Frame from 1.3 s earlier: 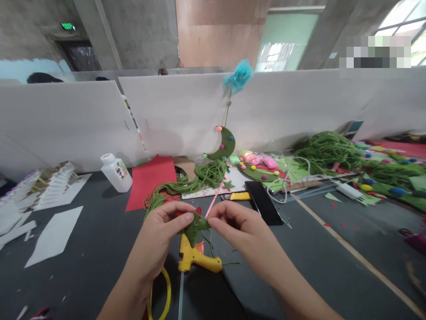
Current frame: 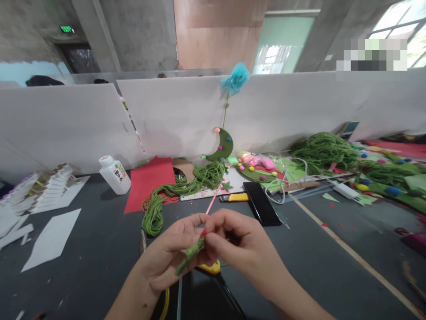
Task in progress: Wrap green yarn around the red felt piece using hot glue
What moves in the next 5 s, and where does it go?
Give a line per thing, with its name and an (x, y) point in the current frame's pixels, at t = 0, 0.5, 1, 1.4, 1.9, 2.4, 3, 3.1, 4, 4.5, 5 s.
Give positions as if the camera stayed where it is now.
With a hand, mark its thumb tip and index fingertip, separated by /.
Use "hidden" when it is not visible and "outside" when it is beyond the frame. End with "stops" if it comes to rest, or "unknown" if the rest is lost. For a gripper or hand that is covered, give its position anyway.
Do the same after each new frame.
yellow hot glue gun: (209, 267) (209, 267) (209, 267) (209, 267) (209, 267) (209, 267) (209, 267) (209, 267) (184, 251) (202, 219) (209, 221)
red felt star wrapped in green yarn: (192, 252) (202, 231) (203, 235) (199, 266) (202, 232) (202, 236) (193, 219) (190, 214) (171, 204) (161, 200) (172, 207)
strand of green yarn: (216, 257) (225, 263) (226, 262) (226, 262) (211, 250) (213, 251) (204, 234) (198, 229) (205, 252) stops
left hand: (207, 235)/(210, 229) (206, 228)/(203, 222) (201, 220)/(199, 220) (208, 240)/(211, 241) (200, 227)/(202, 226) (202, 223)/(201, 228) (193, 208)/(189, 208) (188, 204)/(183, 204) (175, 194)/(170, 197) (160, 190)/(159, 193) (173, 197)/(171, 201)
right hand: (206, 233)/(208, 239) (212, 222)/(210, 228) (209, 221)/(207, 227) (203, 239)/(205, 236) (208, 220)/(210, 226) (208, 222)/(208, 225) (204, 225)/(201, 231) (196, 234)/(193, 242) (198, 264)/(189, 250) (202, 226)/(204, 229) (199, 227)/(208, 235)

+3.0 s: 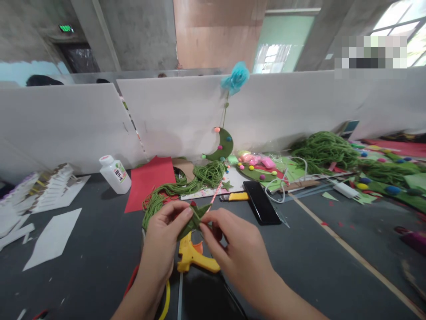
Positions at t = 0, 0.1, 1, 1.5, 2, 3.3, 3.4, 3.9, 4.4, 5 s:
yellow hot glue gun: (191, 254) (191, 254) (184, 249) (202, 218) (209, 220) (215, 219) (215, 219) (216, 219) (191, 244) (197, 259)
red felt star wrapped in green yarn: (194, 218) (190, 213) (171, 203) (162, 200) (173, 206) (173, 207) (174, 207) (174, 206) (157, 199) (193, 219)
strand of green yarn: (205, 233) (199, 228) (205, 251) (205, 251) (205, 251) (205, 251) (205, 251) (205, 251) (207, 249) (209, 247)
left hand: (193, 207)/(189, 207) (189, 203)/(184, 203) (176, 193)/(170, 196) (161, 190)/(159, 193) (174, 196)/(171, 200) (173, 198)/(174, 201) (174, 198)/(174, 202) (174, 199)/(174, 202) (157, 190)/(156, 192) (191, 212)/(195, 217)
right hand: (205, 224)/(202, 229) (197, 233)/(193, 241) (198, 263)/(190, 249) (203, 224)/(204, 228) (199, 226)/(208, 234) (203, 228)/(196, 227) (202, 229)/(197, 228) (204, 230)/(198, 231) (205, 257)/(199, 248) (197, 221)/(200, 225)

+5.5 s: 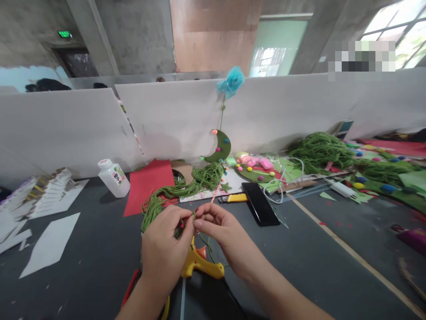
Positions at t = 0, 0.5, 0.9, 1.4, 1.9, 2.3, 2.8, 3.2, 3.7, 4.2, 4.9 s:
red felt star wrapped in green yarn: (188, 222) (189, 223) (189, 227) (191, 230) (194, 237) (185, 250) (191, 230) (196, 234) (198, 249) (198, 239) (199, 237)
strand of green yarn: (207, 244) (206, 242) (205, 242) (207, 244) (214, 251) (209, 253) (209, 245) (212, 252) (219, 257) (212, 250) (209, 250)
left hand: (188, 216)/(192, 221) (188, 214)/(187, 219) (191, 215)/(188, 220) (193, 217)/(194, 216) (196, 219)/(192, 221) (197, 233)/(196, 235) (183, 204)/(192, 215) (198, 223)/(196, 224) (199, 228)/(196, 232) (201, 223)/(205, 220) (202, 223)/(199, 222)
right hand: (192, 222)/(198, 217) (202, 220)/(202, 219) (204, 223)/(200, 228) (204, 224)/(205, 230) (201, 225)/(205, 233) (200, 231)/(203, 232) (202, 224)/(207, 228) (206, 221)/(207, 224) (199, 227)/(203, 227) (205, 222)/(210, 227) (209, 223)/(208, 229)

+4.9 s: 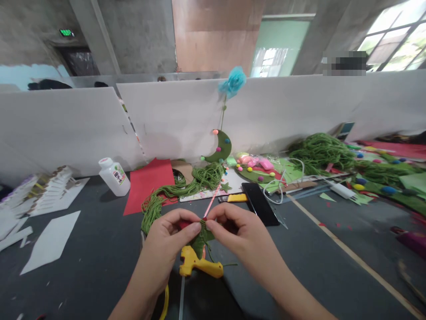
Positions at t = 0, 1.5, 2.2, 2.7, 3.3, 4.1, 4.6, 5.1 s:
yellow hot glue gun: (195, 262) (187, 252) (222, 213) (222, 229) (220, 228) stops
red felt star wrapped in green yarn: (199, 236) (177, 209) (169, 213) (173, 220) (175, 221) stops
left hand: (202, 222)/(198, 221) (178, 198)/(172, 203) (169, 202)/(166, 205) (174, 206)/(171, 210) (175, 211)/(175, 215) stops
right hand: (209, 222)/(208, 228) (202, 261)/(196, 253) (209, 222)/(208, 222) (205, 234)/(206, 242) (208, 237)/(204, 234) (206, 235)/(208, 247) (205, 238)/(210, 251) (207, 239)/(210, 249)

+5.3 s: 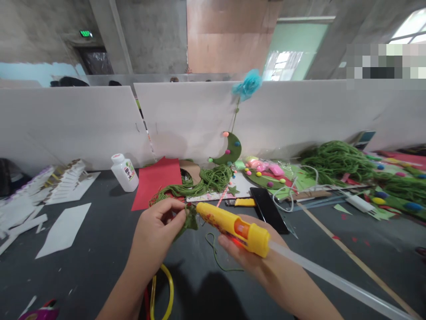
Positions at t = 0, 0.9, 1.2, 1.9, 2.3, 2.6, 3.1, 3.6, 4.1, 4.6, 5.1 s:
yellow hot glue gun: (234, 228) (198, 252) (211, 257) stops
red felt star wrapped in green yarn: (188, 219) (188, 215) (202, 216) (202, 223) (204, 234) (205, 240) (208, 236) (204, 221) (205, 216) (202, 215) (200, 212)
strand of green yarn: (215, 254) (217, 252) (218, 251) (215, 246) (219, 250) (228, 259) (223, 251) (218, 246) (222, 245) stops
left hand: (186, 211)/(186, 215) (187, 208)/(186, 213) (194, 215)/(199, 220) (199, 216)/(202, 217) (207, 227)/(206, 228) (214, 247)/(216, 249) (214, 229)/(215, 232) (206, 221)/(204, 210) (211, 218)/(211, 205) (204, 214)/(208, 208) (203, 210)/(208, 205)
right hand: (219, 234)/(229, 251) (204, 239)/(204, 240) (203, 225)/(208, 229) (203, 230)/(207, 225) (224, 226)/(214, 223) (220, 237)/(217, 243) (218, 229)/(216, 238) (213, 220)/(216, 227) (211, 219)/(214, 223) (215, 218)/(220, 223) (214, 217)/(218, 222)

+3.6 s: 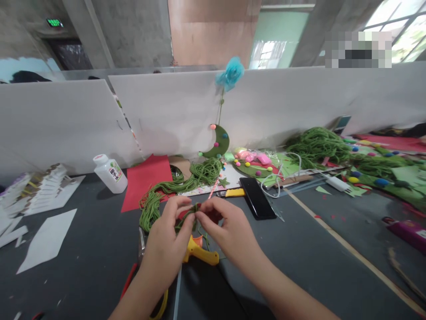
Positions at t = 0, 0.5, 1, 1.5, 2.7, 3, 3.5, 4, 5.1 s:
red felt star wrapped in green yarn: (190, 215) (191, 210) (188, 209) (186, 206) (189, 223) (193, 230) (191, 251) (192, 246) (199, 249)
strand of green yarn: (204, 237) (207, 236) (204, 233) (205, 234) (209, 240) (222, 245) (223, 254) hidden (229, 251)
left hand: (193, 215)/(191, 204) (198, 211)/(198, 198) (190, 208)/(196, 201) (190, 204)/(195, 199) (195, 209)/(192, 212) (196, 214)/(193, 217) (198, 233)/(202, 239) (202, 223)/(207, 223) (204, 223)/(208, 228)
right hand: (199, 213)/(202, 220) (197, 212)/(199, 216) (200, 211)/(206, 215) (200, 209)/(204, 214) (197, 216)/(199, 216) (202, 217)/(207, 222) (201, 231)/(198, 231) (208, 226)/(206, 234) (205, 221)/(204, 224)

